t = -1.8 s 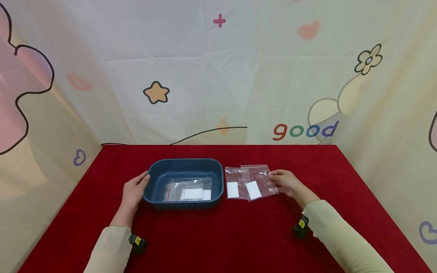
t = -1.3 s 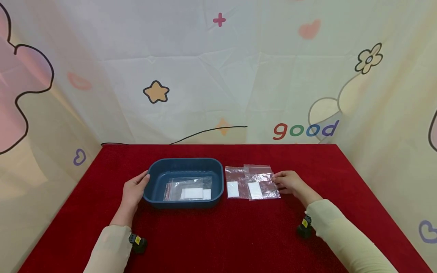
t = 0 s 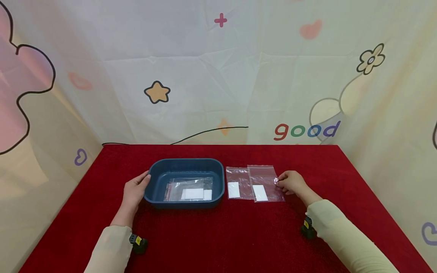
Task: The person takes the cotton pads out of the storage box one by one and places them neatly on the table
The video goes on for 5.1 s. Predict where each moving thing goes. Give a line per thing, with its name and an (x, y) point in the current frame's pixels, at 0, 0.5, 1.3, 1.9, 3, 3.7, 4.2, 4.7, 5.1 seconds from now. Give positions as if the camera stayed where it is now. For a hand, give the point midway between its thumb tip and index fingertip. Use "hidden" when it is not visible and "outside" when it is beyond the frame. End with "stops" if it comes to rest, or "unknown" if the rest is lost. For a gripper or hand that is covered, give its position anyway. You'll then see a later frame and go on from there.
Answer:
right hand: (276, 180) (276, 180) (275, 163) (264, 146) (229, 139) (207, 145) (198, 153) (193, 158) (192, 166)

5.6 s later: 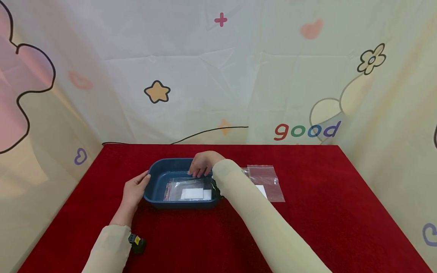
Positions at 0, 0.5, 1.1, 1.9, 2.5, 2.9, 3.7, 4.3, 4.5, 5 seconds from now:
small clear zip bag with cotton pad: (188, 190) (188, 190) (187, 190) (187, 185) (187, 176) (185, 173) (189, 167) (194, 164) (199, 164) (211, 162)
right hand: (193, 171) (195, 175) (196, 178) (197, 174) (196, 166) (194, 163) (201, 159) (207, 158) (212, 158) (223, 157)

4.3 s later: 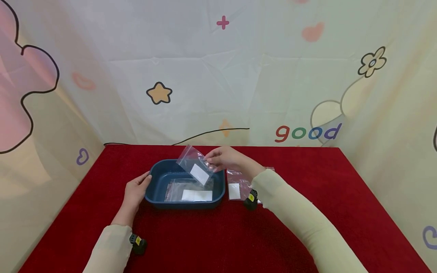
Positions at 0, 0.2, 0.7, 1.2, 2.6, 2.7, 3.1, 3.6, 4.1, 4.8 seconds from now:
small clear zip bag with cotton pad: (195, 165) (200, 164) (212, 163) (225, 162) (266, 172) (268, 172) (276, 175) (281, 176) (286, 179) (289, 183)
right hand: (209, 159) (213, 159) (224, 158) (236, 159) (271, 169) (272, 169) (279, 171) (285, 173) (289, 175) (297, 180)

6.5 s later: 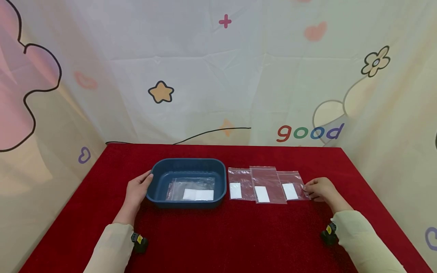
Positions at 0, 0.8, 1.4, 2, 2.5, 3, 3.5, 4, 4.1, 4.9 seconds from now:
right hand: (300, 186) (302, 184) (301, 170) (280, 147) (258, 138) (244, 134) (232, 134) (219, 139) (217, 140) (201, 149)

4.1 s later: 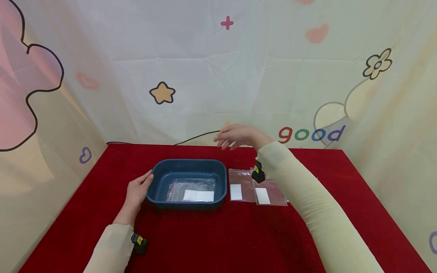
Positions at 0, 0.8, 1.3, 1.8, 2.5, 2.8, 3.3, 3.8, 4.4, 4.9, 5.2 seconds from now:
right hand: (218, 141) (202, 150) (197, 157) (194, 163) (192, 169) (194, 172) (195, 173) (197, 176) (197, 176) (195, 174) (193, 172)

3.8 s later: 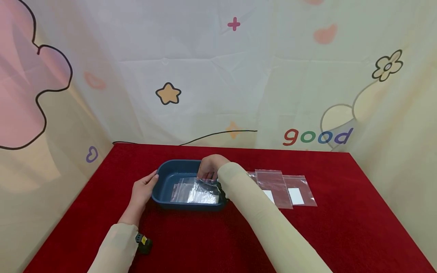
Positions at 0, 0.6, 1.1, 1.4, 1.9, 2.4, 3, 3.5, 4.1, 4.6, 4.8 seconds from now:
large clear zip bag with cotton pad: (199, 191) (198, 190) (197, 188) (196, 187) (196, 182) (200, 175) (203, 172) (209, 169) (220, 165) (231, 167) (234, 167)
right hand: (201, 177) (202, 177) (200, 174) (198, 173) (198, 169) (197, 164) (200, 160) (207, 155) (221, 149) (232, 151) (236, 151)

